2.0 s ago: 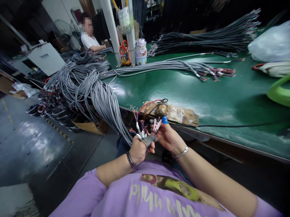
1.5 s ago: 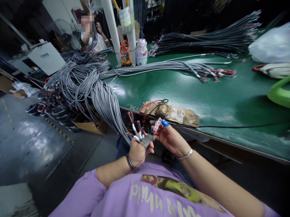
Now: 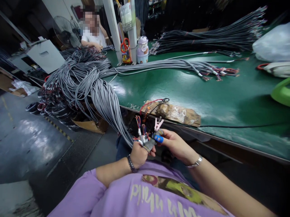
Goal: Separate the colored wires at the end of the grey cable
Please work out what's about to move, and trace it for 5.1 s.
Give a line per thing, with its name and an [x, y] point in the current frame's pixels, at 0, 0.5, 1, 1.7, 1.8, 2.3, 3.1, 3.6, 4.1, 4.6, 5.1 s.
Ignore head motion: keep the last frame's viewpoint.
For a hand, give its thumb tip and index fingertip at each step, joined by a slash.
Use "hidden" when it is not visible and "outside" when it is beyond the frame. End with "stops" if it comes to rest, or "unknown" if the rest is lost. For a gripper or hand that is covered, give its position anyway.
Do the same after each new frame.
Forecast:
left hand: [154, 140]/[153, 147] [152, 137]/[153, 142] [157, 133]/[156, 141] [159, 136]/[156, 143] [159, 136]/[156, 143] [155, 138]/[154, 145] [152, 138]/[152, 144] [157, 134]/[156, 141] [156, 136]/[155, 144] [152, 136]/[154, 138] [150, 139]/[150, 144]
right hand: [155, 138]/[157, 140] [160, 128]/[162, 133] unknown

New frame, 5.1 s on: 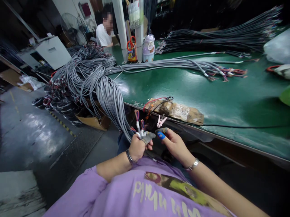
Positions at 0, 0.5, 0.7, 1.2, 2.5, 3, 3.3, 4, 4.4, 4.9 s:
left hand: [153, 135]/[152, 140] [146, 131]/[147, 135] [153, 136]/[152, 142] [163, 150]/[155, 153] [153, 135]/[151, 141] [163, 144]/[156, 151] [157, 137]/[154, 147] [155, 137]/[152, 144] [154, 136]/[151, 144] [155, 136]/[151, 140]
right hand: [156, 136]/[156, 136] [164, 144]/[163, 144] [165, 142]/[164, 143] [154, 142]/[157, 142] [155, 136]/[156, 137] [154, 138]/[157, 141] [155, 134]/[158, 139] [155, 134]/[156, 138] [154, 134]/[156, 138] [168, 116]/[161, 125]

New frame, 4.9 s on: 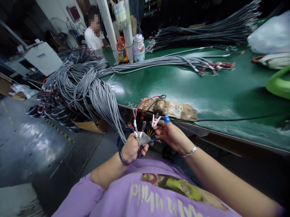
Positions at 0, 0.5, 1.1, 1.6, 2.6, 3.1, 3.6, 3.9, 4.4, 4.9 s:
left hand: [150, 136]/[147, 141] [155, 131]/[153, 136] [155, 134]/[150, 140] [154, 131]/[151, 138] [154, 133]/[150, 140] [154, 132]/[151, 140] [154, 130]/[152, 137] stops
right hand: [162, 115]/[156, 125] [159, 110]/[152, 120] [161, 112]/[152, 121] [158, 116]/[154, 122] [157, 116]/[153, 120] [162, 115]/[154, 123] [159, 113]/[153, 118] [162, 112]/[154, 120] [160, 113]/[152, 120] [161, 113]/[151, 120]

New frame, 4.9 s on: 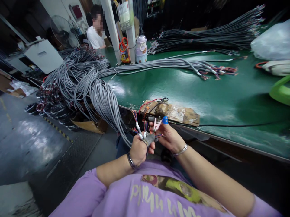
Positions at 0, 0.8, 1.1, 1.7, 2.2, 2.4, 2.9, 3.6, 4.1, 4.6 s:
left hand: [154, 134]/[152, 141] [151, 134]/[149, 142] [150, 136]/[149, 144] [156, 142]/[153, 148] [150, 137]/[150, 144] [152, 138]/[151, 145] [153, 138]/[151, 146] [157, 135]/[154, 142] [158, 135]/[155, 141] [156, 137]/[154, 144]
right hand: [163, 116]/[153, 123] [164, 122]/[154, 129] [155, 138]/[157, 139] [151, 139]/[154, 140] [153, 138]/[157, 140] [154, 137]/[154, 137] [152, 137]/[154, 138] [161, 117]/[155, 124] [161, 117]/[154, 122] [158, 119]/[154, 123]

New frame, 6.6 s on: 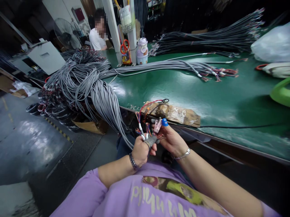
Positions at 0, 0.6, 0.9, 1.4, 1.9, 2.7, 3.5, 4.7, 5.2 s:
left hand: [157, 134]/[154, 141] [163, 149]/[156, 155] [156, 141]/[154, 150] [161, 145]/[158, 156] [152, 138]/[152, 146] [156, 143]/[154, 150] [152, 138]/[150, 145] [155, 135]/[156, 142] [155, 139]/[155, 145]
right hand: [162, 119]/[154, 124] [153, 143]/[155, 145] [162, 134]/[159, 137] [156, 140]/[157, 143] [155, 137]/[155, 133] [152, 139]/[153, 142] [154, 137]/[155, 140] [160, 119]/[155, 123] [162, 119]/[155, 124]

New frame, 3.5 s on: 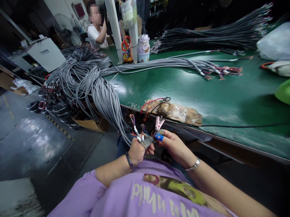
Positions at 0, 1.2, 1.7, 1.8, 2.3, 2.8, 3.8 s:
left hand: [153, 136]/[151, 144] [156, 134]/[157, 140] [157, 138]/[156, 143] [156, 138]/[156, 143] [156, 134]/[156, 140] stops
right hand: [155, 135]/[156, 138] [161, 117]/[156, 121] [164, 117]/[156, 123] [160, 120]/[156, 122] [163, 117]/[155, 123] stops

